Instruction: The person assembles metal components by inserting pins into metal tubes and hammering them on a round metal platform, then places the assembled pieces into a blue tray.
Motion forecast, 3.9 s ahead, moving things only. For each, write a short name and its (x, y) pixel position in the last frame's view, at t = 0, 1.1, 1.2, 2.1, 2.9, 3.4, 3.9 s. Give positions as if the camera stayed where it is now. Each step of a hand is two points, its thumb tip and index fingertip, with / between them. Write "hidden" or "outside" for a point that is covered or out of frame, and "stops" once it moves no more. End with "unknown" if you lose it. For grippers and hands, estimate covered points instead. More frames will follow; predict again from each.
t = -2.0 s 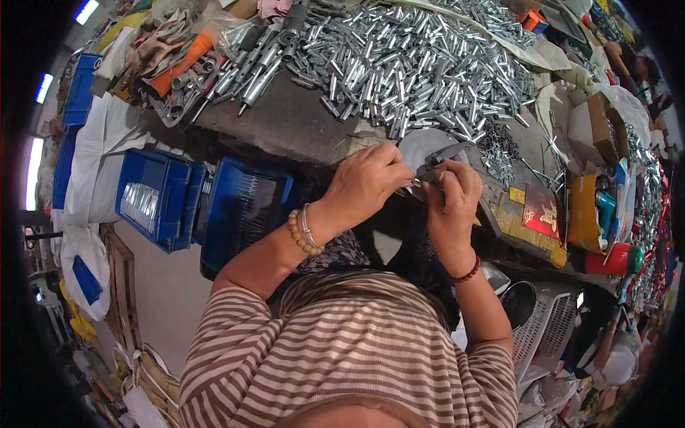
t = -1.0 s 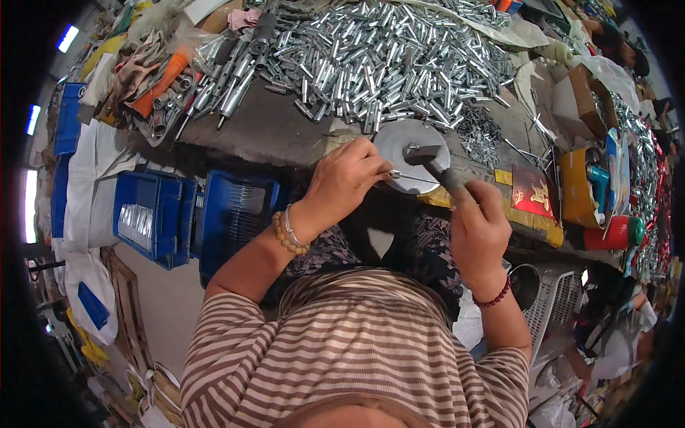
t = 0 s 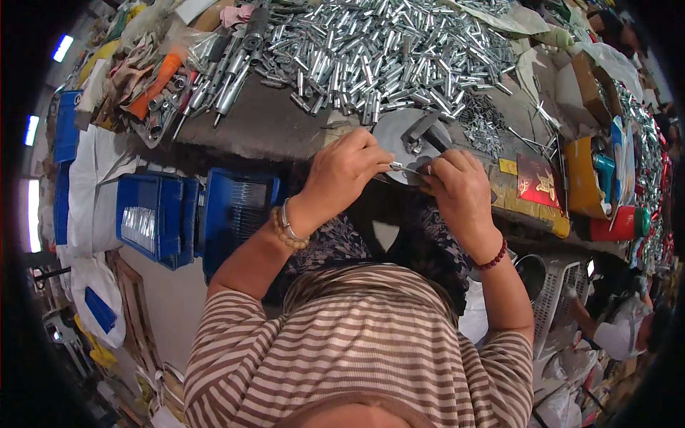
right hand: (431, 178)/(434, 172) (434, 180)/(432, 172) (434, 180)/(433, 172) (424, 182)/(418, 175) (479, 159)/(487, 153) (487, 152)/(497, 143) (399, 150)/(395, 126)

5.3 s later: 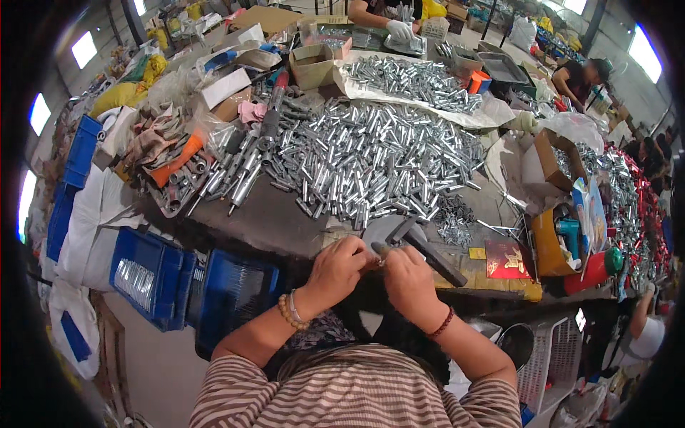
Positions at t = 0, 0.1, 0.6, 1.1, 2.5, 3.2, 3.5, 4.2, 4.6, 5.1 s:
hammer with dark handle: (425, 250) (425, 250) (425, 250) (415, 246) (402, 270) (423, 270) (432, 266) (436, 231) (420, 236) (418, 235)
metal tube with thin rod attached: (380, 262) (382, 261) (383, 261) (387, 260) (383, 261) (388, 260) (385, 257) (399, 226) stops
left hand: (365, 263)/(368, 260) (366, 260)/(369, 256) (370, 263)/(372, 256) (373, 262)/(376, 255) (369, 261)/(373, 254) (370, 260)/(374, 253) (373, 255)/(373, 249) (390, 230)/(389, 224) stops
right hand: (386, 268)/(377, 252) (389, 263)/(383, 248) (392, 259)/(389, 235) (435, 256)/(436, 238) (429, 290)/(417, 269) (435, 290)/(431, 270) (438, 285)/(442, 260) (440, 262)/(438, 236) (435, 269)/(429, 248) (435, 267)/(430, 240)

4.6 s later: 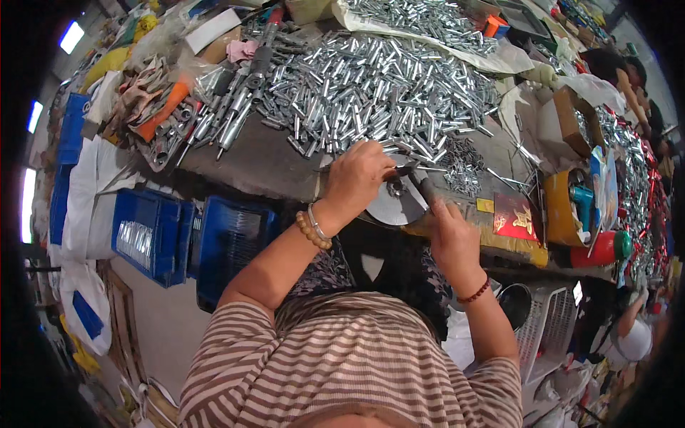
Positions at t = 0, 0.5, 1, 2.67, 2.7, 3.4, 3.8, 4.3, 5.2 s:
hammer with dark handle: (422, 187) (421, 187) (445, 181) (462, 166) (461, 165) (455, 183) (431, 189) (427, 181) (432, 200)
metal tube with thin rod attached: (398, 168) (395, 173) (399, 172) (402, 177) (401, 177) (404, 175) (404, 174) (397, 171) (382, 173)
left hand: (390, 173)/(389, 167) (388, 171)/(387, 168) (387, 176)/(384, 171) (385, 177)/(383, 169) (386, 177)/(384, 170) (389, 178)/(387, 171) (388, 176)/(387, 170) (384, 175)/(386, 167) (374, 174)/(388, 167)
right hand: (438, 222)/(432, 198) (438, 220)/(434, 190) (450, 213)/(456, 182) (464, 205)/(471, 167) (463, 208)/(471, 170) (450, 214)/(455, 184) (450, 223)/(448, 196) (441, 220)/(438, 196) (443, 229)/(446, 210)

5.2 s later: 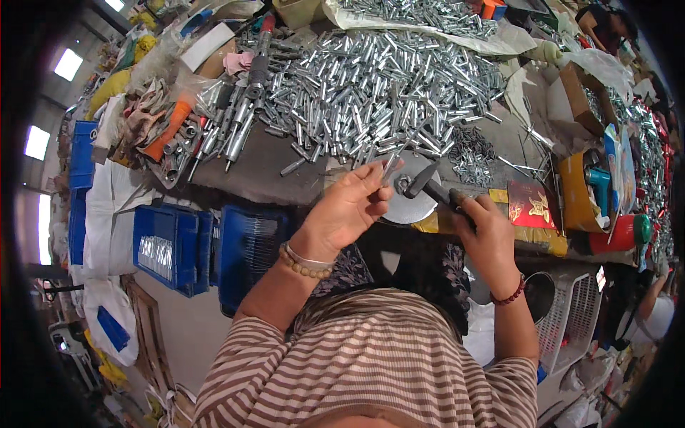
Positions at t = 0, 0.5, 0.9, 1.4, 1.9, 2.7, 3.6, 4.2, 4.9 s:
hammer with dark handle: (439, 194) (458, 203) (458, 203) (458, 203) (458, 203) hidden (457, 187) (447, 156) (475, 170)
metal tube with thin rod attached: (389, 169) (387, 169) (407, 177) (403, 182) (391, 185) (400, 157) stops
thin metal punch pin: (514, 166) (509, 164) (477, 180) (415, 208) (403, 198) (402, 172) stops
left hand: (379, 170)/(395, 162) (372, 176)/(386, 162) (387, 182)/(406, 174) (387, 193)/(402, 179) (374, 196)/(386, 185) (394, 163)/(395, 153) (399, 164)/(393, 159) stops
right hand: (456, 221)/(458, 201) (509, 187)/(514, 179) (515, 169)/(515, 160) (425, 221)/(430, 215) (415, 215)/(418, 206) (407, 175)/(415, 168) (469, 226)/(478, 204) (472, 201)/(472, 179) (488, 213)/(495, 188)

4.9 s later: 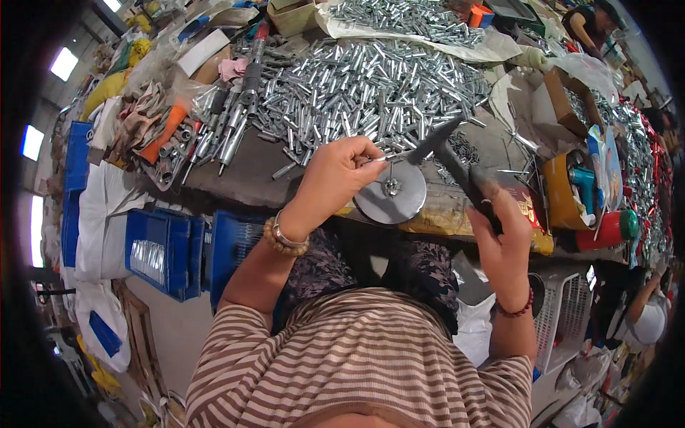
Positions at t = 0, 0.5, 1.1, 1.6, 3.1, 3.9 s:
hammer with dark handle: (458, 171) (448, 201) (441, 200) (441, 200) (441, 200) hidden
metal tube with thin rod attached: (385, 157) (386, 159) (387, 148) (373, 197) stops
left hand: (382, 168)/(376, 163) (380, 169)/(374, 163) (381, 159)/(379, 150) (362, 201)/(360, 192) (359, 206)/(361, 199) (363, 205)/(365, 200)
right hand: (471, 212)/(477, 187) (448, 204)/(450, 188) (418, 154)/(417, 144) (420, 185)/(423, 173) (478, 162)/(482, 155) (380, 195)/(375, 169)

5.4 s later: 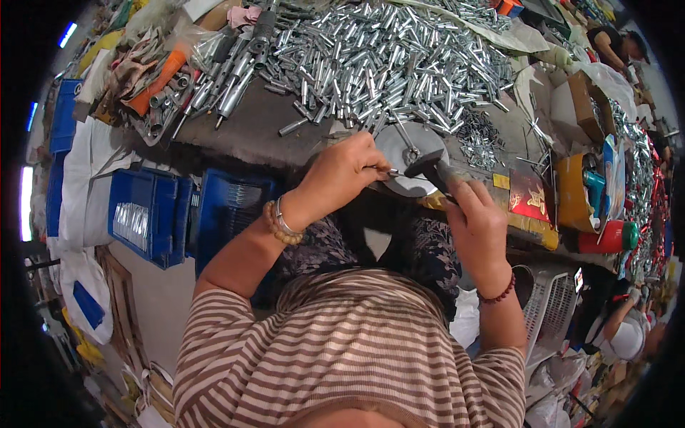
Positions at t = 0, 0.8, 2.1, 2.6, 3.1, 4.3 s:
hammer with dark handle: (438, 180) (449, 161) (445, 156) stops
metal tube with thin rod attached: (396, 173) (397, 176) (313, 180) (245, 215) hidden hidden
left hand: (378, 176)/(383, 166) (381, 177)/(385, 170) (314, 190)/(292, 163) (249, 210)/(239, 208) (232, 203)/(229, 199) (254, 138)/(227, 112)
right hand: (452, 203)/(453, 183) (451, 181)/(453, 161) (428, 203)/(429, 186) (449, 181)/(451, 167) (440, 186)/(442, 172) (357, 197)/(357, 185)

